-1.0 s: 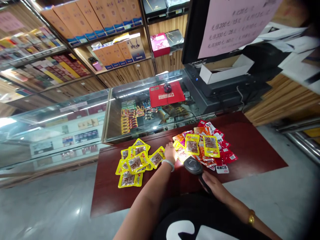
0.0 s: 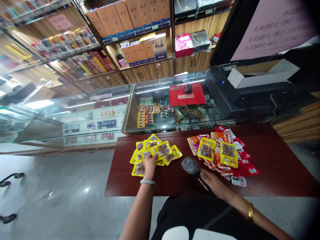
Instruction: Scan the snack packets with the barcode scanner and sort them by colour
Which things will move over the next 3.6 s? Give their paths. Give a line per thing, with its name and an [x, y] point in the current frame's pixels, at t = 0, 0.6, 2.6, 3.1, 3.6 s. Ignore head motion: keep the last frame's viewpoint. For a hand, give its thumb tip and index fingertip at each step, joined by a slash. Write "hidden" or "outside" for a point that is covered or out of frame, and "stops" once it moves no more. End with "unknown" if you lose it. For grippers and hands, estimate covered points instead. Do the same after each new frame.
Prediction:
grey handheld barcode scanner: [190, 166] [211, 165] hidden [189, 179] [249, 183]
yellow snack packet: [162, 150] [166, 145] stops
yellow snack packet: [206, 149] [207, 147] [165, 159] [155, 156] [168, 154]
left hand: [157, 153]/[156, 156] [200, 147]/[197, 144] [163, 152]/[160, 154] [170, 159]/[170, 155] [232, 158]/[220, 150]
right hand: [199, 172]/[192, 170] [219, 174]/[210, 169] unknown

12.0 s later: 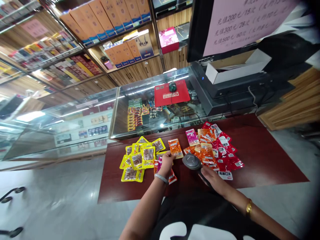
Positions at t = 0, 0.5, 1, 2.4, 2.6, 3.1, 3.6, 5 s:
grey handheld barcode scanner: [192, 162] [188, 165] [207, 156] [184, 167] [181, 170] [184, 173] [207, 172] [189, 171]
orange snack packet: [175, 148] [158, 158] [158, 156] [158, 156] [158, 156] [158, 156] [158, 156] hidden
pink snack packet: [192, 137] [192, 137] [192, 135] [164, 156] [158, 162] [156, 163] stops
orange snack packet: hidden hidden hidden [189, 155] [189, 155] [189, 155] [194, 152] [161, 159]
left hand: [177, 153]/[176, 156] [161, 160]/[156, 153] [194, 138]/[184, 138] [163, 157]/[164, 161] [156, 164]/[157, 166] [160, 167]/[155, 160] [193, 151]/[191, 147] [159, 161]/[159, 161]
right hand: [200, 169]/[193, 166] [198, 171]/[191, 170] [217, 163]/[208, 164] [191, 174]/[184, 172] [189, 177]/[183, 175] [192, 180]/[185, 179] [218, 182]/[211, 184] [199, 179]/[192, 178]

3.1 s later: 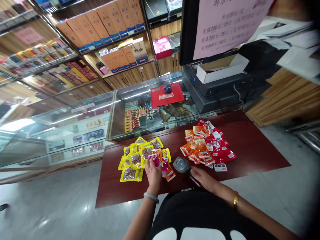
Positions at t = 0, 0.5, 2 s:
grey handheld barcode scanner: [182, 165] [203, 164] [187, 163]
orange snack packet: [186, 149] [191, 146] [159, 155]
left hand: [159, 164]/[153, 157] [189, 147]/[187, 143] [157, 158]/[157, 159]
right hand: [190, 170]/[183, 172] [213, 171]/[207, 175] [196, 168]/[190, 170]

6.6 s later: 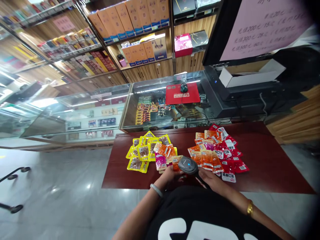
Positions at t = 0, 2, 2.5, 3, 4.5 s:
grey handheld barcode scanner: [188, 165] [199, 163] [191, 163] [196, 162] [198, 164]
orange snack packet: [197, 157] [190, 156] [162, 163] [154, 167] [155, 174]
left hand: [186, 173]/[184, 169] [190, 165]/[189, 162] [163, 168]/[161, 169] [165, 165]/[163, 172] unknown
right hand: [198, 171]/[190, 171] [208, 170]/[202, 175] [200, 169]/[197, 176] [204, 169]/[201, 176] [206, 171]/[200, 174]

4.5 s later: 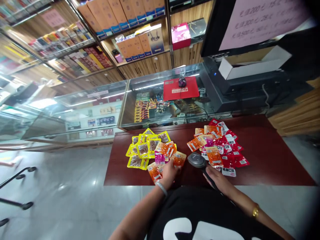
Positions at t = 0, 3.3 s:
grey handheld barcode scanner: [197, 160] [226, 164]
right hand: [205, 168]/[199, 170] [235, 172]/[224, 173]

